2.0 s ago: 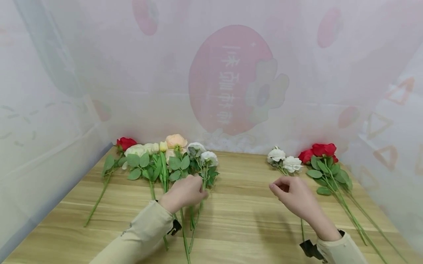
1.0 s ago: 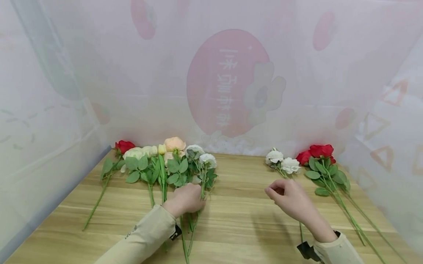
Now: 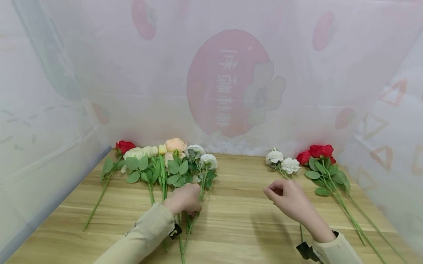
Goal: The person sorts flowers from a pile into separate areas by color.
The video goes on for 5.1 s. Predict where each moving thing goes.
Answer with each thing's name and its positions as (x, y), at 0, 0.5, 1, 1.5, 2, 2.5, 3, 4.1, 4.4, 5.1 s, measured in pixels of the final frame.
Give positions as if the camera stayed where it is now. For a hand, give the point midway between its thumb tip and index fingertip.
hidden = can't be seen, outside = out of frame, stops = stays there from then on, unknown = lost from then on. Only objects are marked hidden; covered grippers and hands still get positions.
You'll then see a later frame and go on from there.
white double-bloom flower stem: (205, 177) (208, 177) (217, 176) (227, 163) (239, 161) (251, 165) (254, 166) (293, 163) (295, 166) (292, 172)
left hand: (190, 209) (191, 202) (197, 203) (218, 199) (231, 201) (240, 210) (241, 211) (235, 209) stops
right hand: (258, 192) (257, 193) (257, 193) (251, 199) (242, 199) (239, 200) (241, 198) (287, 185) (291, 185) (291, 196)

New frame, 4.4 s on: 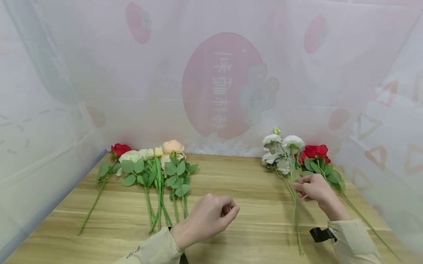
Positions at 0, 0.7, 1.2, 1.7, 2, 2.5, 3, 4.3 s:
peach rose with leafy stem: (176, 175) (176, 175) (176, 175) (176, 175) (176, 175) (176, 175) (177, 173) (186, 161)
left hand: (232, 211) (231, 213) (230, 214) (220, 207) (189, 196) (167, 193) (177, 196) (178, 187)
right hand: (287, 185) (286, 196) (296, 193) (281, 179) (267, 185) (262, 188) (261, 190) (259, 191)

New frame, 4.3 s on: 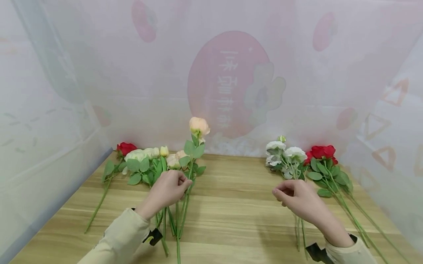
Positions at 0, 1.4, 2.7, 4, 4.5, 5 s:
peach rose with leafy stem: (192, 161) (228, 158) (257, 169) (248, 183) stops
left hand: (183, 187) (221, 206) (225, 218) (206, 219) (177, 200) (183, 207)
right hand: (266, 192) (222, 192) (248, 191) (251, 186) (248, 189) (247, 190)

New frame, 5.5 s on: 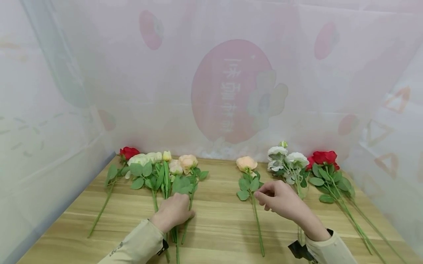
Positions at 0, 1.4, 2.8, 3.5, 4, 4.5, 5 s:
large peach rose with leafy stem: (190, 184) (202, 181) (236, 171) (248, 187) (244, 188) stops
left hand: (184, 212) (186, 207) (228, 220) (213, 226) (210, 227) (206, 228) (186, 191)
right hand: (249, 196) (250, 196) (226, 201) (244, 204) (244, 204) (245, 202) (253, 202)

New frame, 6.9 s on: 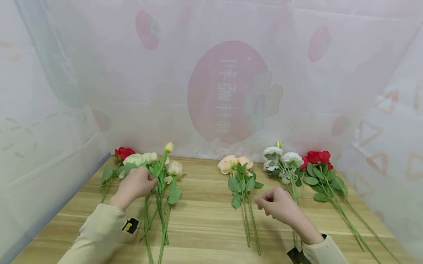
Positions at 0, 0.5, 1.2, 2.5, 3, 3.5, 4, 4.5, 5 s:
yellow tulip: (159, 175) (180, 162) (206, 184) (213, 183) (210, 187) stops
left hand: (147, 182) (177, 178) (205, 201) (180, 192) (172, 195) (164, 209) (163, 216) (158, 217) (157, 211)
right hand: (251, 203) (244, 209) (214, 226) (213, 199) (211, 202) (211, 204) (218, 211) (222, 210) (222, 212)

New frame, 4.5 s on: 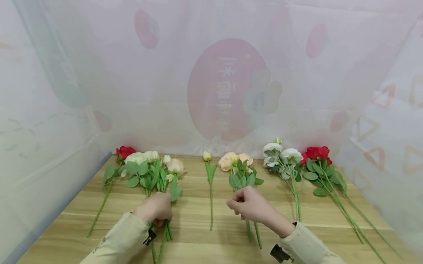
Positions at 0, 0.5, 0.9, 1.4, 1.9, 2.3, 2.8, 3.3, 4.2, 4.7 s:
pale peach rose with few leaves: (172, 192) (174, 190) (172, 182) (182, 169) (193, 169) (202, 176) (218, 175) (249, 175) (247, 185) (247, 187)
left hand: (161, 214) (160, 208) (161, 201) (177, 188) (192, 186) (202, 192) (199, 188) (189, 190) (181, 195) (179, 198)
right hand: (223, 206) (224, 208) (224, 208) (221, 208) (206, 206) (198, 213) (211, 205) (245, 197) (243, 203) (243, 207)

